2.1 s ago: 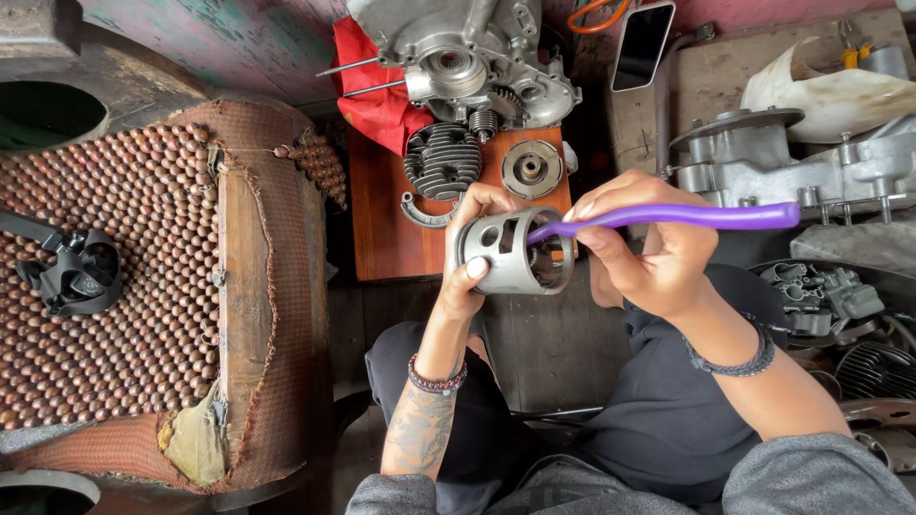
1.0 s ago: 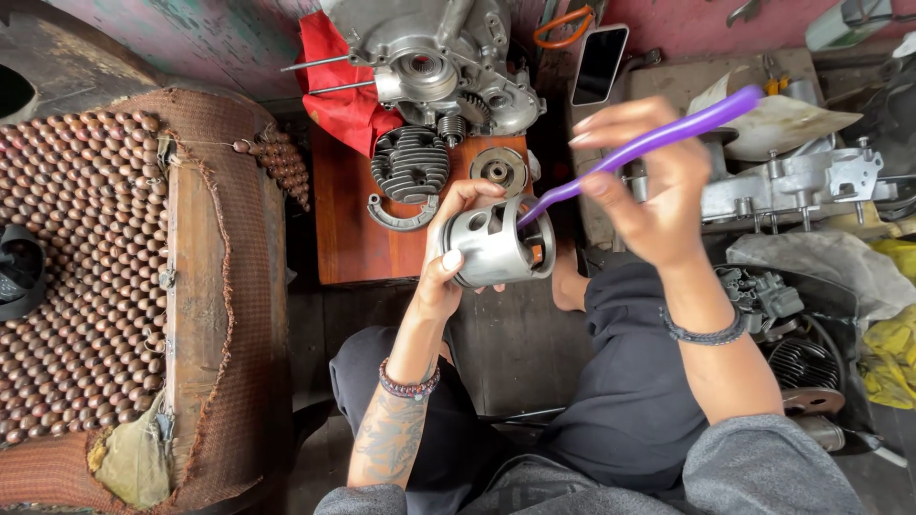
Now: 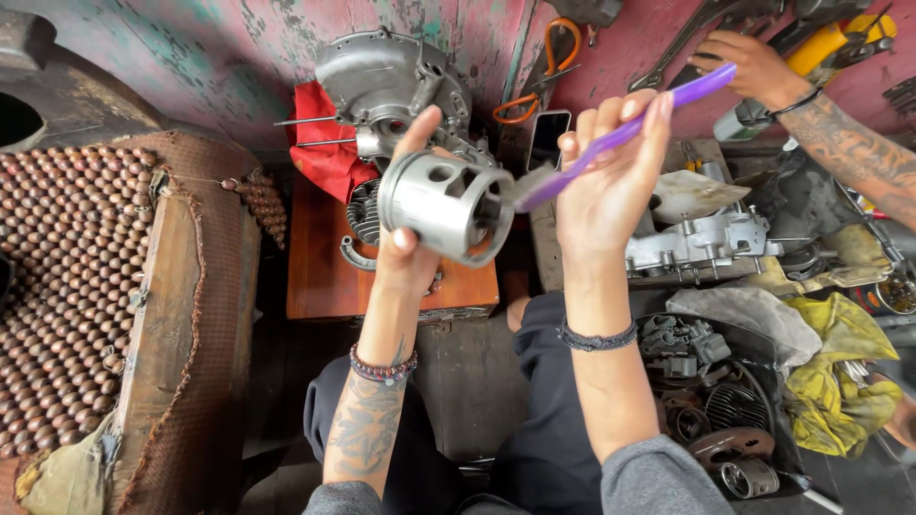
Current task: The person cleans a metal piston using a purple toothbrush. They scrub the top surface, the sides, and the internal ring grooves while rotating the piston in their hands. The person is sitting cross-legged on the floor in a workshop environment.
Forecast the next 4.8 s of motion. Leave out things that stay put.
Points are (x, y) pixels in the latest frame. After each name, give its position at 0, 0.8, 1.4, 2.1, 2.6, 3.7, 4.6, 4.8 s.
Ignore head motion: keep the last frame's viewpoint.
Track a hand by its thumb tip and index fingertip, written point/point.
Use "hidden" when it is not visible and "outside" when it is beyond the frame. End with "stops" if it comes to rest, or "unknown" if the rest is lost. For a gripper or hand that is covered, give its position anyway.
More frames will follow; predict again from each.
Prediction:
silver metal piston: (447, 206) (450, 236) (415, 221) (418, 226) (412, 227) (414, 202) stops
purple toothbrush: (623, 136) (525, 179) (484, 172) (508, 164) (488, 169) (499, 167) (510, 162) (503, 182)
left hand: (405, 238)/(430, 113) (406, 234)/(466, 178) (382, 202)/(428, 173) (383, 208)/(433, 177) (378, 214)/(429, 184) (456, 205)/(400, 160) (453, 206)/(397, 161) (458, 212)/(396, 158)
right hand: (671, 102)/(628, 112) (545, 143)/(522, 164) (498, 137)/(478, 154) (528, 136)/(509, 147) (503, 135)/(486, 154) (514, 135)/(507, 157) (521, 138)/(518, 153) (506, 150)/(503, 170)

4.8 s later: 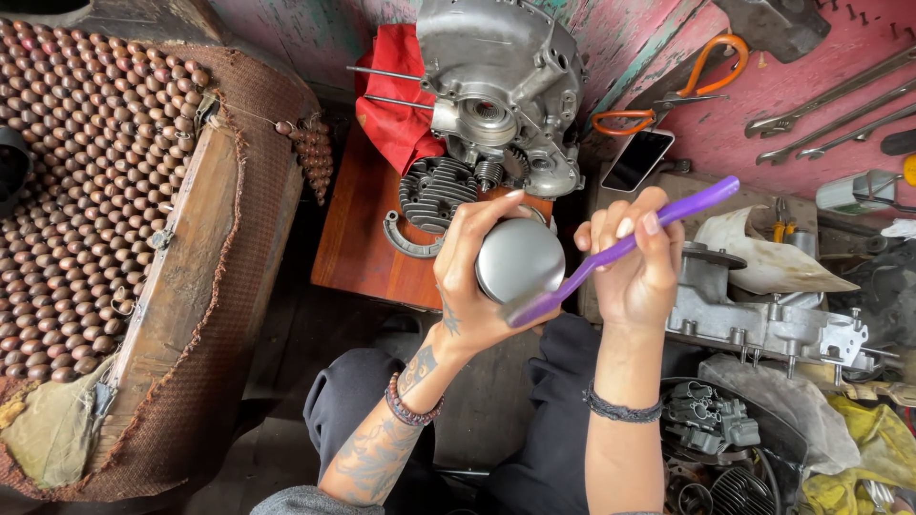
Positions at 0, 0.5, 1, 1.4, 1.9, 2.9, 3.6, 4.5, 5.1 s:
purple toothbrush: (623, 248) (632, 228) (642, 220) (636, 216) (634, 209) (622, 220) (608, 226) (607, 221) (619, 211)
left hand: (572, 288)/(515, 199) (570, 277)/(518, 192) (564, 268)/(528, 208) (561, 259)/(528, 201) stops
right hand: (641, 212)/(627, 232) (657, 200)/(643, 214) (671, 198)/(657, 210) (668, 193)/(651, 201) (673, 192)/(650, 202) (655, 195)/(635, 212) (635, 197)/(614, 215) (641, 189)/(622, 205) (650, 188)/(633, 203)

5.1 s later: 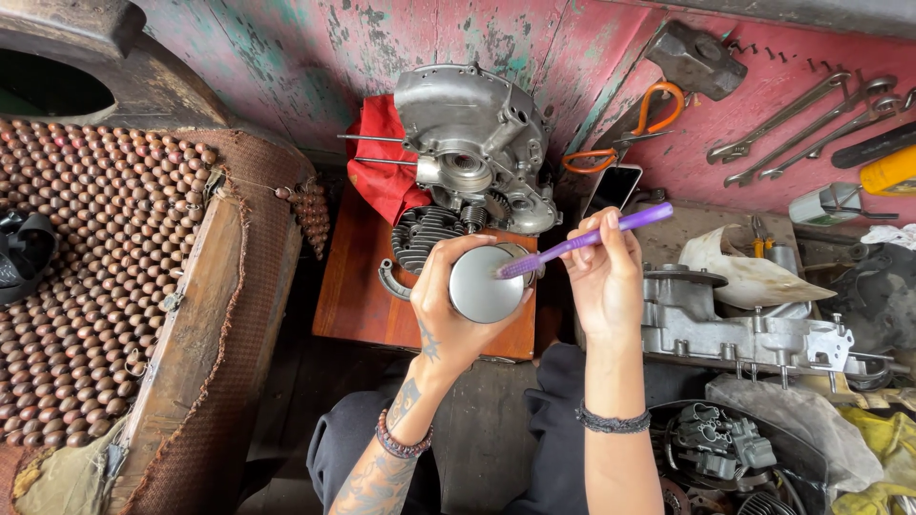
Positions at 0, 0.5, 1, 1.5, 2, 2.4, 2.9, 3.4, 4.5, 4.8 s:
purple toothbrush: (584, 239) (580, 245) (577, 252) (574, 264) (572, 266) (576, 267) (572, 270) (569, 275) (584, 254) (583, 258)
right hand: (608, 216)/(595, 231) (602, 218)/(589, 236) (597, 226)/(585, 243) (591, 237)/(577, 255) (586, 243)/(572, 261) (592, 243)/(577, 257) (586, 244)/(573, 262) (583, 251)/(570, 266) (608, 222)/(593, 244) (605, 227)/(589, 250)

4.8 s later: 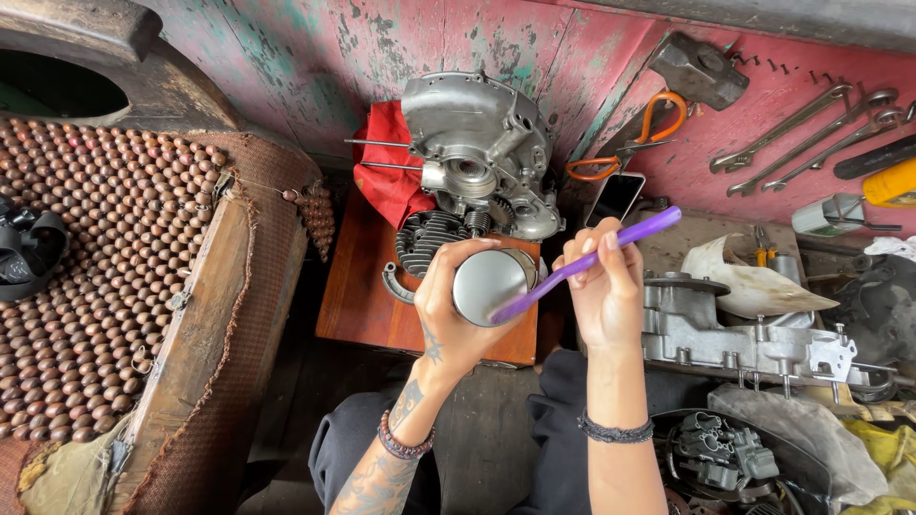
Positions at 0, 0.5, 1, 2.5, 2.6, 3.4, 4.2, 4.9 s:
silver metal piston: (492, 288) (493, 289) (493, 289) (614, 368) (623, 380) (641, 414) (590, 378) (584, 370)
purple toothbrush: (585, 262) (573, 274) (578, 269) (674, 300) (690, 306) (712, 321) (662, 300) (676, 294)
left hand: (531, 290)/(491, 246) (534, 296)/(492, 247) (535, 294)/(491, 248) (642, 407)/(637, 334) (651, 424)/(650, 349) (667, 473)/(661, 385) (626, 433)/(611, 342) (615, 435)/(607, 332)
right hand: (608, 232)/(592, 254) (588, 244)/(575, 266) (597, 236)/(581, 259) (680, 253)/(663, 286) (694, 261)/(673, 293) (712, 292)/(688, 276) (654, 263)/(640, 241) (674, 255)/(671, 232)

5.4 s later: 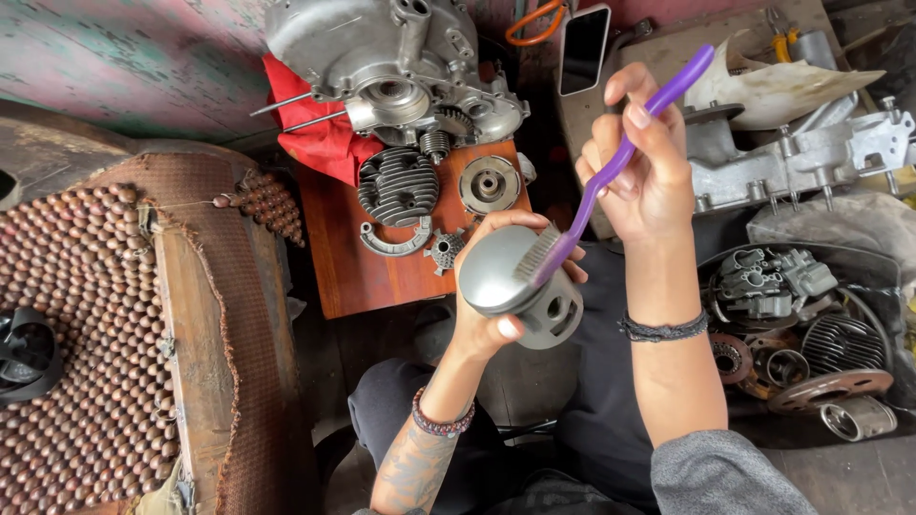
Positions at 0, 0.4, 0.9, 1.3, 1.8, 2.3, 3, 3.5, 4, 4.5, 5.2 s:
silver metal piston: (520, 286) (509, 285) (490, 287) (493, 288) (512, 284) (503, 284) (492, 290) (489, 291) (468, 289) stops
purple toothbrush: (613, 167) (599, 176) (576, 186) (590, 183) (582, 198) (572, 197) (601, 166) (613, 165) (589, 179) (565, 204) (606, 162)
left hand: (516, 328)/(539, 229) (497, 313)/(526, 220) (440, 298)/(494, 224) (450, 298)/(494, 237) (481, 290)/(519, 236) (446, 285)/(520, 225) (425, 287)/(514, 228) (418, 285)/(515, 226) (398, 271)/(504, 211) (397, 265)/(503, 207) (401, 260)/(496, 209)
right hand: (626, 110)/(613, 104) (612, 121)/(608, 131) (583, 132)/(589, 142) (603, 129)/(605, 135) (586, 147)/(587, 150) (579, 143)/(580, 153) (620, 108)/(616, 119) (636, 107)/(631, 118) (605, 124)/(598, 129) (580, 135)/(572, 139) (625, 102)/(617, 107)

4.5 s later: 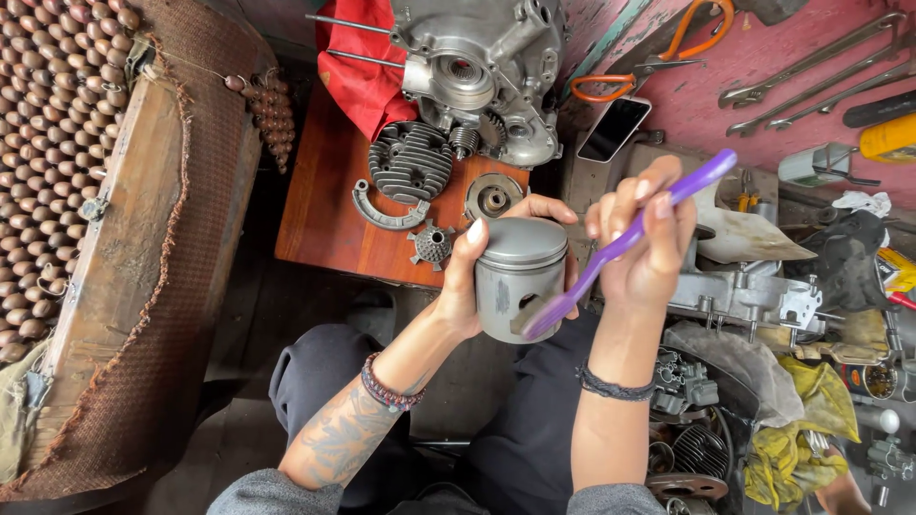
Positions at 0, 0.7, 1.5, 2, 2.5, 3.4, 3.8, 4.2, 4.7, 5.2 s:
silver metal piston: (521, 279) (523, 277) (517, 275) (518, 275) (511, 265) (511, 207) (503, 197) stops
purple toothbrush: (623, 242) (664, 223) (646, 219) (656, 231) (670, 208) (660, 204) (662, 206) (655, 221) (655, 226) (642, 227)
left hand: (474, 227)/(582, 220) (477, 225)/(575, 219) (470, 225)/(571, 218) (476, 222)/(578, 214) (460, 203)/(565, 205) (452, 170)/(531, 172) (442, 166)/(526, 166) stops
right hand: (671, 189)/(655, 190) (709, 181)/(696, 182) (684, 175)/(666, 171) (699, 185)/(687, 178) (712, 173)/(706, 169) (696, 166)/(691, 165) (702, 174)/(694, 191) (687, 181)/(687, 216) (675, 183)/(684, 225) (655, 187)/(671, 224)

